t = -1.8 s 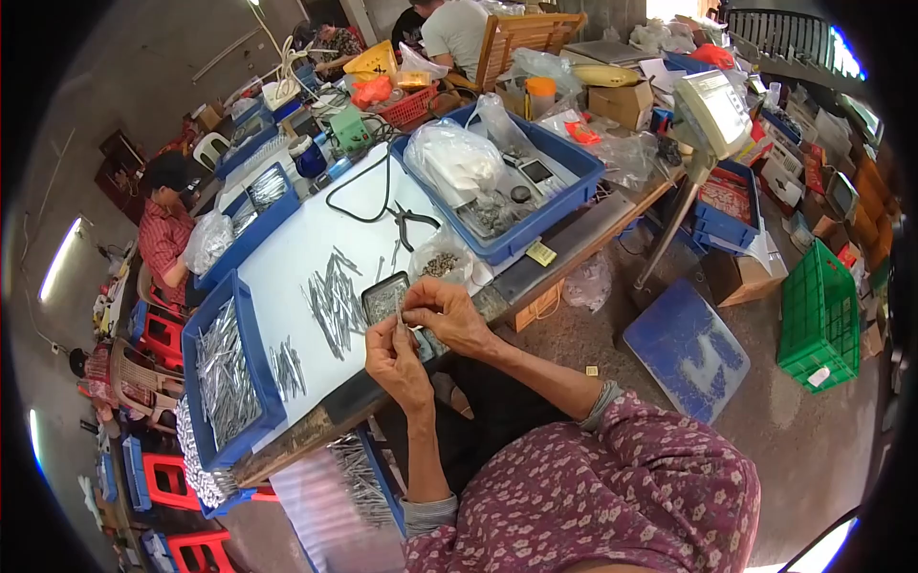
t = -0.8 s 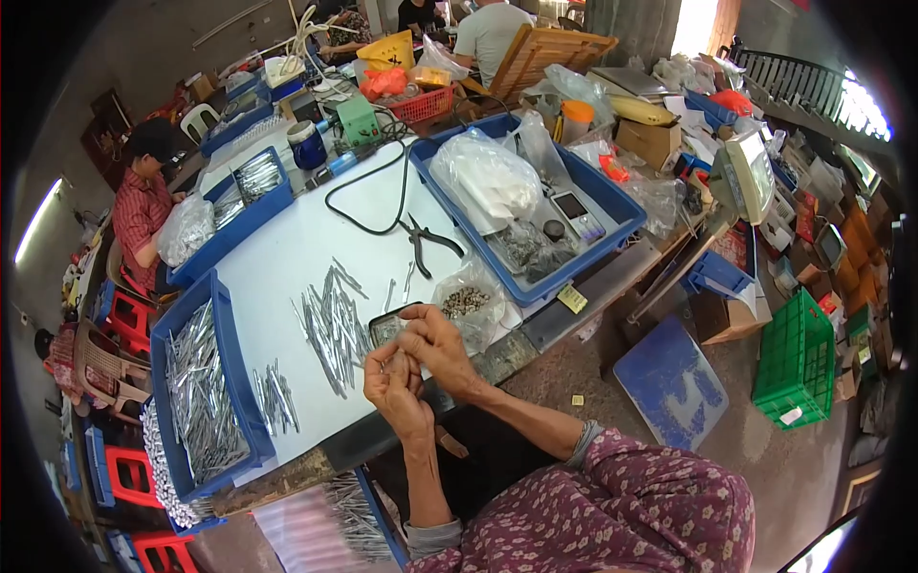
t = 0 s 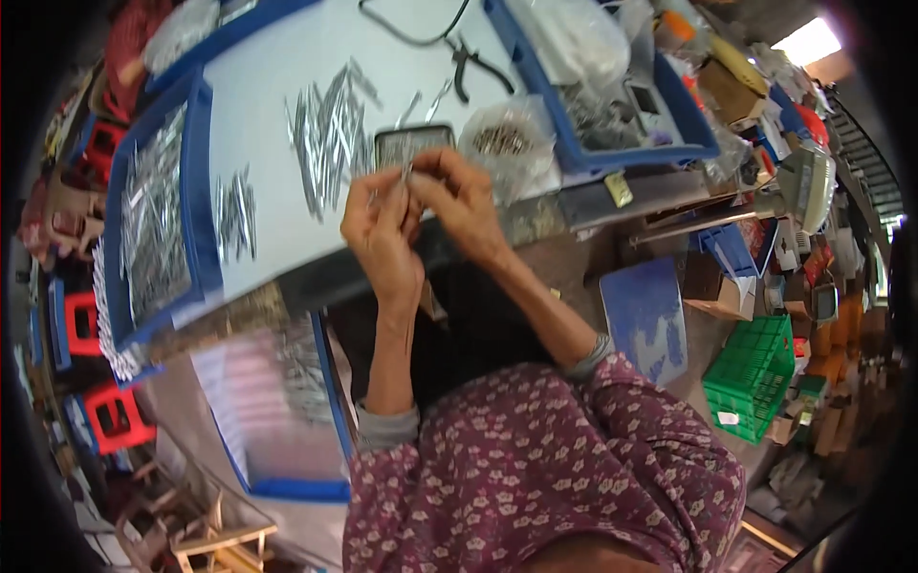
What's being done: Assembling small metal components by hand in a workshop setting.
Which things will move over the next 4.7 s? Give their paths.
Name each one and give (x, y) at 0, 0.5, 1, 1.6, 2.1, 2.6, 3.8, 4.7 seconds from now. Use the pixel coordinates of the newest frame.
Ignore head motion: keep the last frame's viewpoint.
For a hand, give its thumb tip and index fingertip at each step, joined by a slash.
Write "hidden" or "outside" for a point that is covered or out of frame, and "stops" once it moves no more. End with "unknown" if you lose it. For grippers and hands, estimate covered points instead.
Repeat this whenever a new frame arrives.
left hand: (399, 183)/(401, 176) (408, 201)/(413, 196) (407, 204)/(412, 198) (251, 214)/(249, 201) (303, 174)/(296, 165) (287, 183)/(281, 171) (373, 172)/(379, 164) (395, 164)/(402, 156)
right hand: (414, 185)/(415, 173) (421, 191)/(429, 194) (415, 190)/(427, 204) (428, 202)/(433, 200) (427, 205)/(431, 202) (430, 186)/(431, 180) (415, 172)/(419, 168) (416, 163)/(413, 166)

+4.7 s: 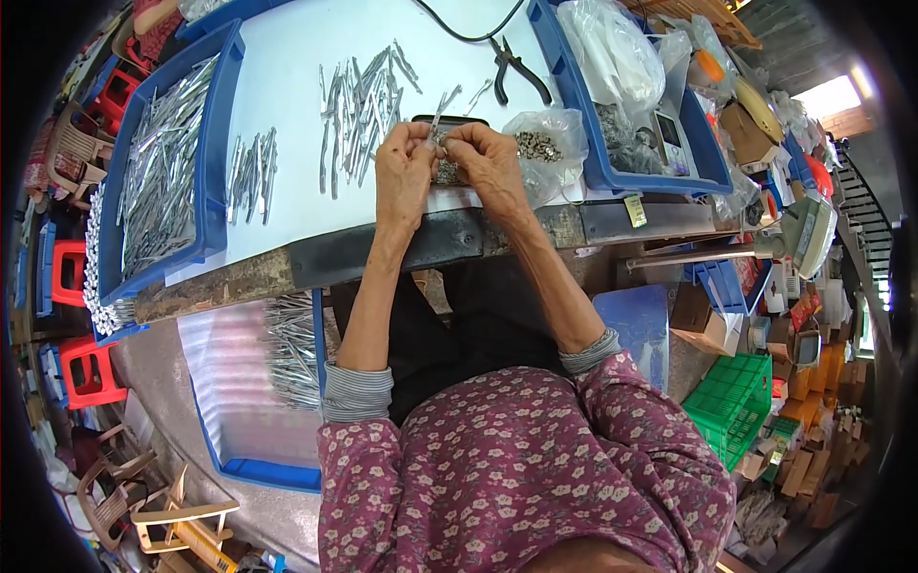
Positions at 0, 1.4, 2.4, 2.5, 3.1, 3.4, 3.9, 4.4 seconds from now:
slim silver metal rod: (436, 122) (427, 114) (456, 128) (456, 127) (462, 135) (465, 145) (463, 141) (475, 151)
left hand: (430, 143)/(438, 137) (432, 139)/(428, 129) (444, 148)/(454, 145) (445, 148)/(454, 145) (445, 154)/(451, 149) (454, 159)/(457, 157) (456, 160)/(460, 158) (472, 168)/(468, 160)
right hand: (451, 146)/(446, 149) (449, 145)/(443, 140) (465, 141)/(460, 146) (465, 141)/(459, 147) (469, 146)/(468, 150) (472, 150)/(470, 158) (542, 133)/(534, 124) (523, 150)/(524, 147)

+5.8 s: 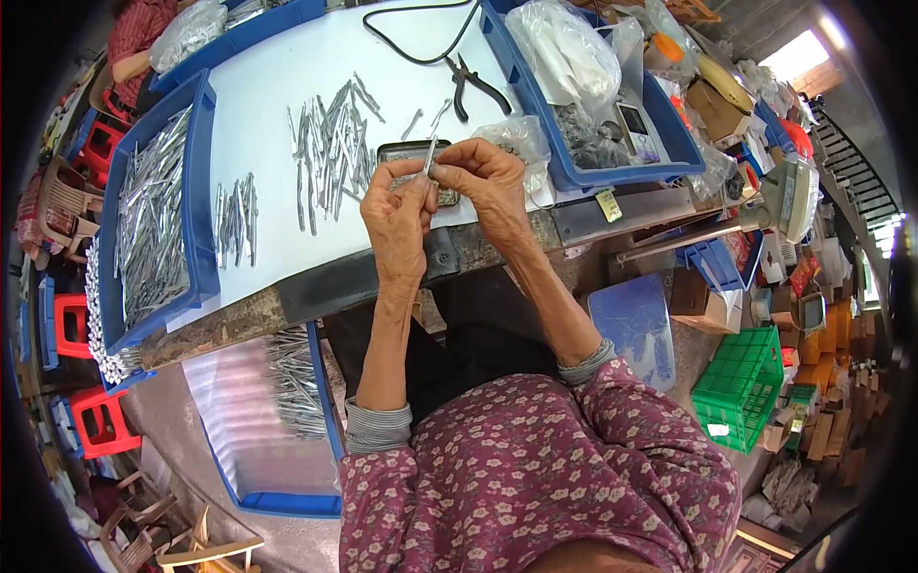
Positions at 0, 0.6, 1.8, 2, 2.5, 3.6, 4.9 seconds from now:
slim silver metal rod: (429, 159) (429, 158) (396, 158) (399, 163) (402, 158) (423, 150) (394, 152)
left hand: (427, 175)/(425, 168) (418, 178)/(423, 171) (390, 179)/(394, 170) (388, 185)/(393, 174) (398, 171)/(400, 168) (412, 162)/(412, 158) (388, 172)/(390, 167)
right hand: (439, 170)/(441, 159) (437, 168)/(441, 156) (407, 163)/(407, 154) (410, 167)/(407, 155) (416, 161)/(414, 155) (440, 137)/(430, 136) (423, 159)/(428, 167)

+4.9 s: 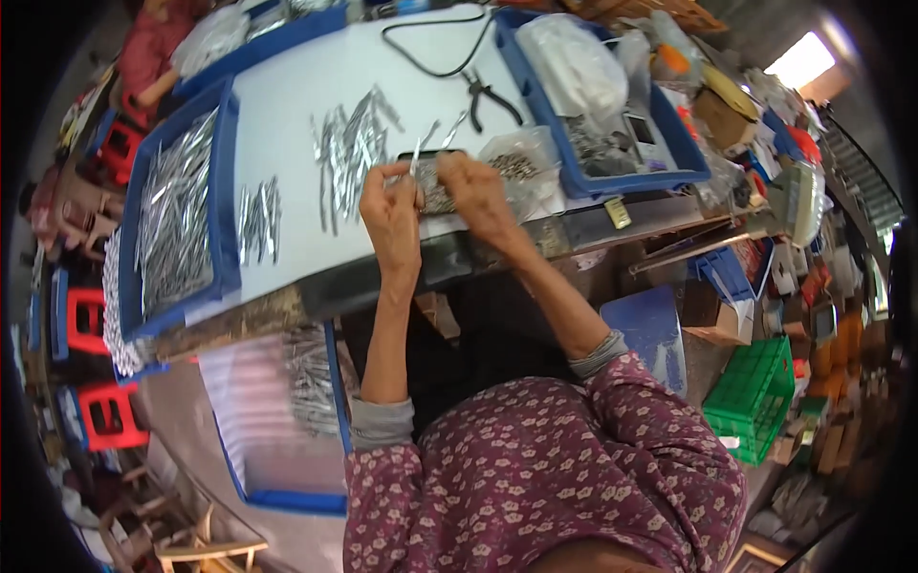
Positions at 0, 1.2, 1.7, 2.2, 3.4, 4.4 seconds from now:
slim silver metal rod: hidden hidden (320, 181) (372, 183) (410, 158) (429, 159)
left hand: (408, 179)/(410, 175) (312, 203)/(309, 188) (313, 200)/(314, 190) (365, 182)/(372, 181) (425, 181)/(417, 168) (428, 177)/(435, 172)
right hand: (441, 168)/(446, 176) (454, 193)/(453, 189) (439, 196)/(444, 192) (443, 179)/(446, 175) (440, 184)/(438, 179) (446, 172)/(445, 174)

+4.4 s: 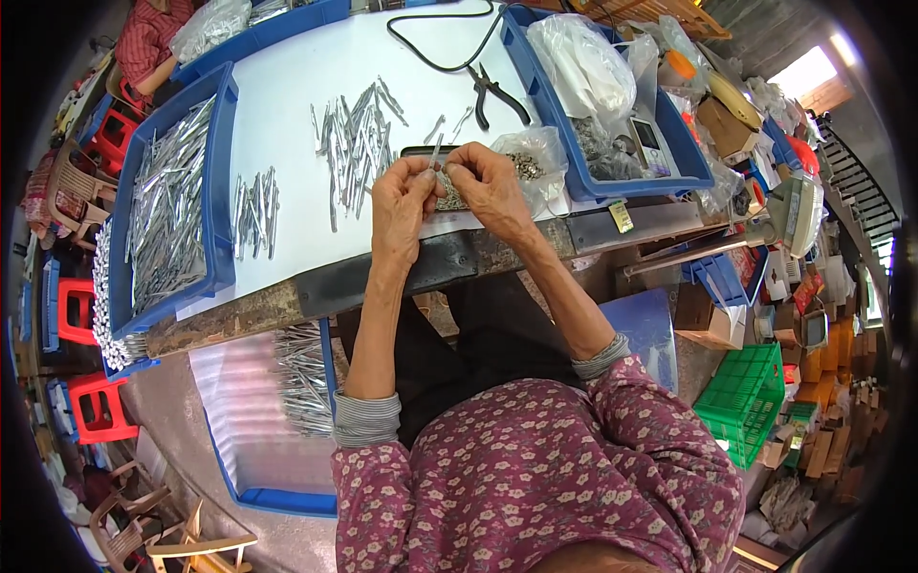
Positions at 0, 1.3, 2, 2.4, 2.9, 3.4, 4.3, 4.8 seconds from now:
slim silver metal rod: (435, 153) (447, 163) (453, 159) (448, 158) (445, 152) (444, 155) (443, 179) (440, 179)
left hand: (432, 172)/(439, 167) (445, 184)/(443, 181) (443, 173)/(443, 175) (441, 175)/(449, 175) (429, 171)/(435, 161) (433, 170)/(438, 167) (434, 195)/(439, 184) (432, 195)/(437, 185)
right hand: (451, 168)/(450, 170) (455, 172)/(454, 176) (466, 164)/(462, 170) (509, 166)/(507, 161) (505, 177)/(502, 169) (501, 181)/(502, 170) (516, 178)/(519, 171) (519, 180)/(521, 171)

